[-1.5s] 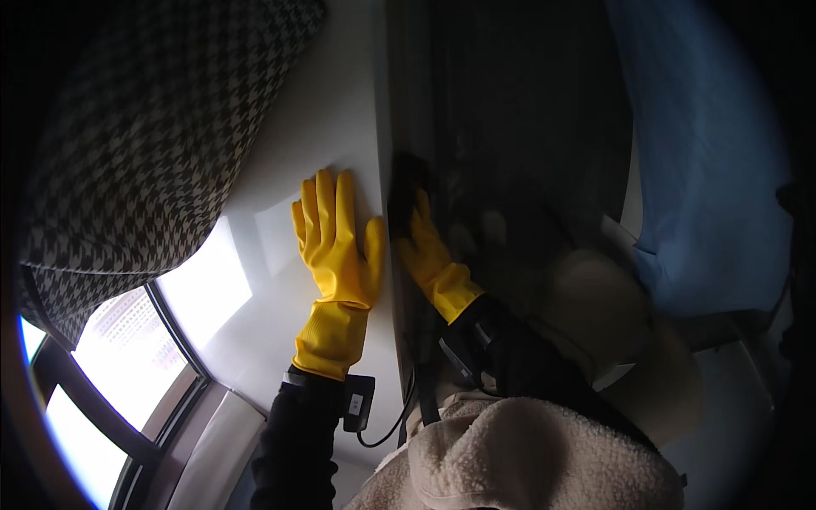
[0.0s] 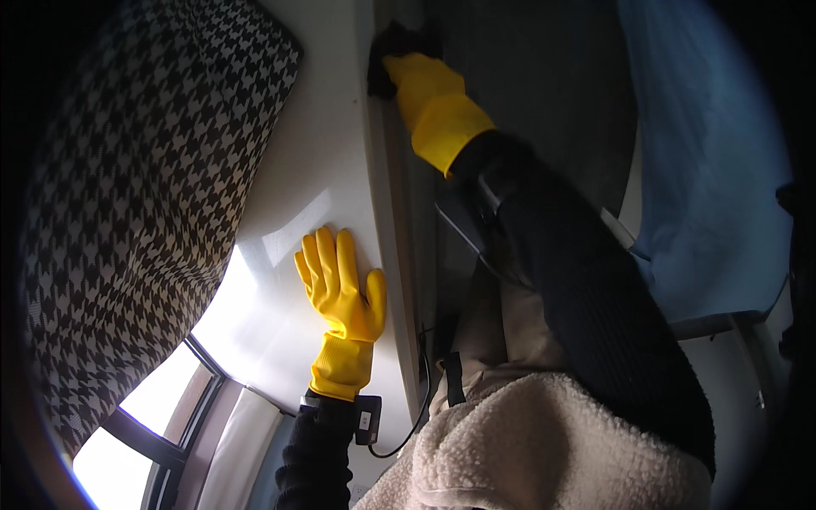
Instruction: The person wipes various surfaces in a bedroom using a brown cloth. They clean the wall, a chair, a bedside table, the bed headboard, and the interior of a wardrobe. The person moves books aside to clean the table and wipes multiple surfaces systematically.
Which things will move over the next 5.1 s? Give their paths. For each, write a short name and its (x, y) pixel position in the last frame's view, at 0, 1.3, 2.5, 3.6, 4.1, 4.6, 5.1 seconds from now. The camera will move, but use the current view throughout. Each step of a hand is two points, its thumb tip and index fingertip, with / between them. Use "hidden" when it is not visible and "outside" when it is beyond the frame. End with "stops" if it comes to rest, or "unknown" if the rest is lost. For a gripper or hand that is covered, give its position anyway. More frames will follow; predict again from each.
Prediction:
brown cloth: (395, 54) (404, 140) (422, 50) outside outside outside outside
left hand: (371, 271)/(343, 233) (375, 246)/(347, 205) (372, 217)/(344, 177) outside unknown
right hand: (409, 90)/(393, 69) (424, 148)/(407, 131) (416, 72)/(430, 66) (378, 7)/outside outside (396, 9)/outside outside

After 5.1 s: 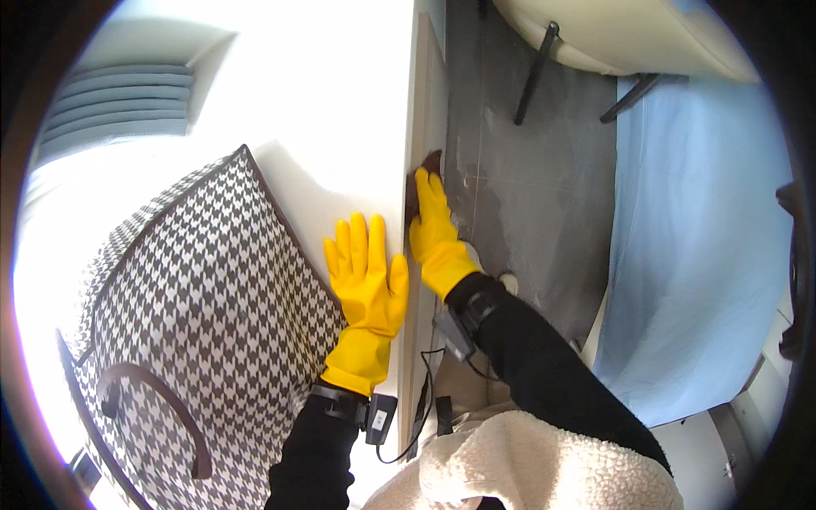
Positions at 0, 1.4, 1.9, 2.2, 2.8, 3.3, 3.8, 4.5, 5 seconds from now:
brown cloth: (420, 186) (439, 208) (430, 49) (431, 139) (427, 51) (422, 118) (426, 26) (427, 59) (412, 212)
left hand: (397, 258)/(377, 220) (402, 260)/(374, 221) (411, 95)/(391, 42) (413, 96)/(388, 43) (409, 96)/(388, 43) (413, 97)/(387, 46) (409, 99)/(385, 48) (406, 90)/(387, 39) (392, 79)/(354, 49)
right hand: (417, 215)/(418, 174) (429, 197)/(427, 171) (417, 67)/(426, 34) (417, 173)/(416, 139) (422, 59)/(426, 29) (425, 127)/(426, 98) (422, 54)/(430, 24) (417, 101)/(424, 66) (416, 246)/(401, 216)

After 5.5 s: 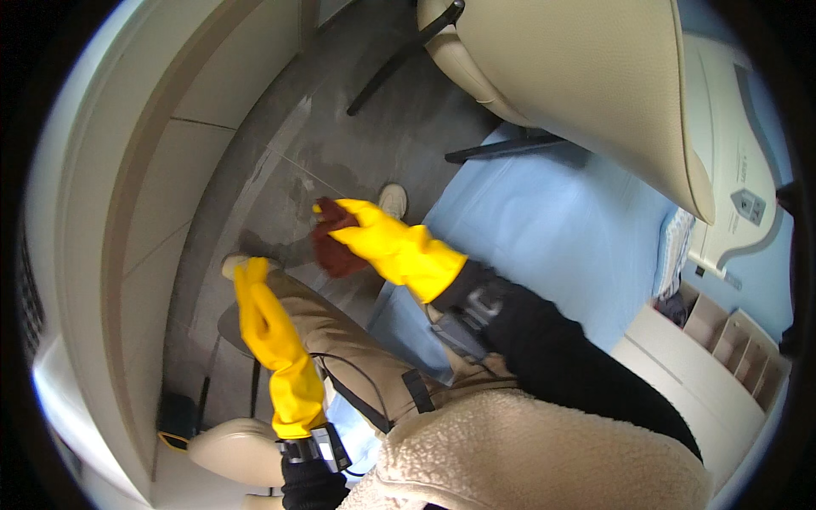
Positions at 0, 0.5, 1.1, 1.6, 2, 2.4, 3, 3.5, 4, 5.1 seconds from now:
brown cloth: (337, 240) (425, 261) (445, 303) (398, 288) (317, 228) (391, 15) (435, 37) (375, 95) (397, 69) (364, 98)
left hand: (260, 285)/(259, 264) (380, 310)/(388, 284) (377, 340)/(387, 319) (374, 294)/(365, 259) (311, 232)/(304, 219) (444, 39)/outside (499, 58)/(452, 2) (394, 105)/(373, 78) (448, 80)/(429, 51) (384, 91)/(363, 74)
right hand: (333, 233)/(319, 212) (459, 249)/(425, 209) (476, 281)/(463, 249) (400, 275)/(377, 260) (385, 181)/(397, 139) (409, 158)/(404, 130) (407, 153)/(393, 149) (383, 178)/(378, 171) (420, 148)/(413, 141) (401, 153)/(400, 145)

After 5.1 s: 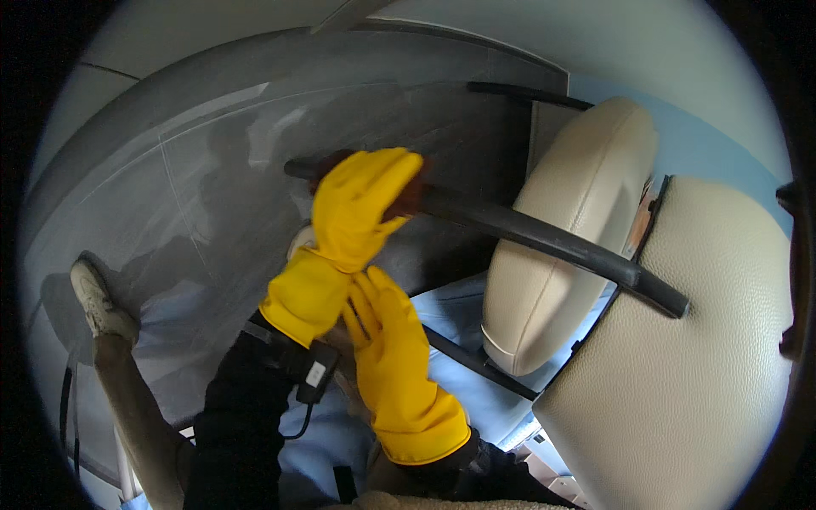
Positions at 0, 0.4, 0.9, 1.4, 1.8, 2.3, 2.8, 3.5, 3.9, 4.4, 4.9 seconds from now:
brown cloth: (389, 189) (409, 186) (421, 194) (524, 208) (324, 162) (259, 257) (314, 493) (369, 332) (393, 307) (445, 294) (392, 148)
beige chair with black legs: (644, 306) (644, 306) (644, 306) (644, 306) (644, 306) (644, 306) (644, 306) (644, 306) (644, 306) (541, 182) (527, 105)
left hand: (417, 200)/(424, 161) (435, 220)/(451, 169) (425, 211)/(439, 163) (544, 277)/(577, 242) (342, 179)/(346, 138) (232, 257)/(232, 210) outside/(272, 453) (326, 443)/(306, 384) (587, 448)/(638, 448) (638, 335)/(698, 296) unknown
right hand: (384, 304)/(378, 278) (373, 301)/(371, 269) (373, 294)/(367, 268) (399, 290)/(388, 264) (400, 294)/(381, 271) (434, 268)/(372, 234) (368, 390)/(265, 371) (407, 339)/(392, 300) (418, 310)/(424, 279) (476, 304)/(461, 281) (440, 145)/(421, 135)

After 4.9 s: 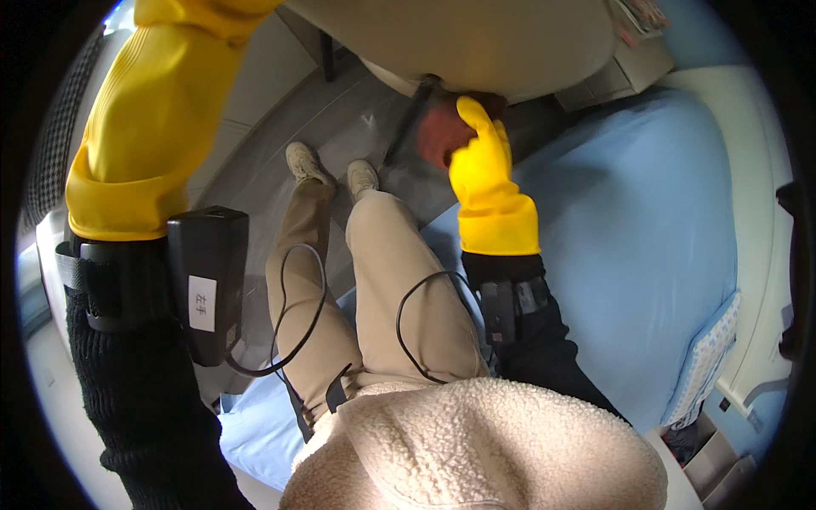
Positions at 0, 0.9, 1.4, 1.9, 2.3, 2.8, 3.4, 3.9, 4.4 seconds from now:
brown cloth: (449, 127) (454, 120) (404, 162) (350, 101) (416, 120) (347, 128) (388, 148) (394, 154) (401, 105)
beige chair with black legs: (459, 38) (432, 13) stops
left hand: outside (258, 131)/(245, 117) (331, 159)/(327, 140) (360, 116)/(352, 101) (403, 125)/(420, 108) (324, 133)/(347, 128) (265, 160)/(289, 155) (265, 141)/(291, 133) (255, 142)/(281, 131)
right hand: (483, 110)/(466, 110) (438, 109)/(476, 118) (390, 171)/(400, 160) (427, 153)/(410, 155) (447, 178)/(432, 171) (349, 153)/(355, 119) (391, 168)/(376, 155) (395, 157)/(403, 147) (392, 148)/(394, 139)

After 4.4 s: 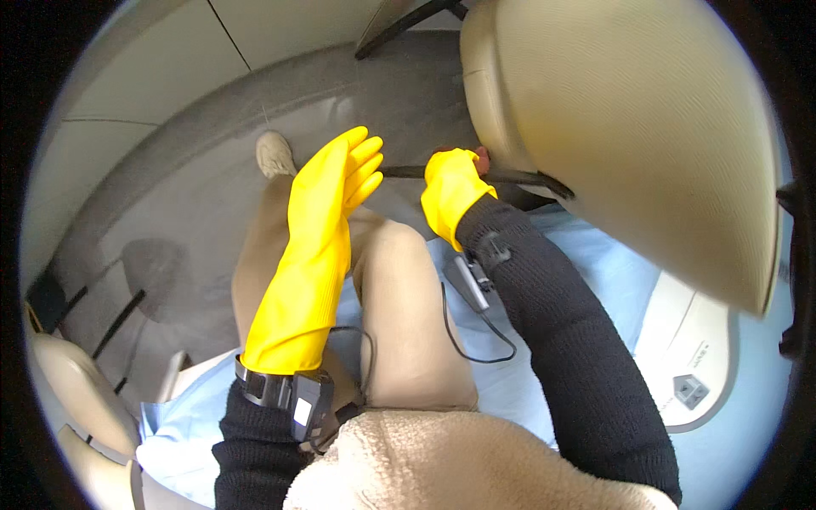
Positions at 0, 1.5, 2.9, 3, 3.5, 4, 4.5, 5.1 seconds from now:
brown cloth: (474, 162) (520, 300) (469, 290) (422, 278) (439, 298) (506, 385) (536, 300) (602, 245)
beige chair with black legs: (606, 121) (580, 147) (593, 123) (593, 123) (593, 123) (593, 123) (593, 123) (590, 54)
left hand: (335, 140)/(354, 132) (709, 290)/(707, 258) (421, 332)/(447, 294) (411, 326)/(418, 272) (420, 320)/(409, 289) (526, 407)/(503, 367) unknown
right hand: (448, 203)/(444, 187) (535, 298)/(529, 276) (490, 386)/(519, 361) (462, 400)/(485, 373) (523, 417)/(585, 386) (501, 381)/(531, 335) (556, 298)/(555, 280) (626, 241)/(606, 230)

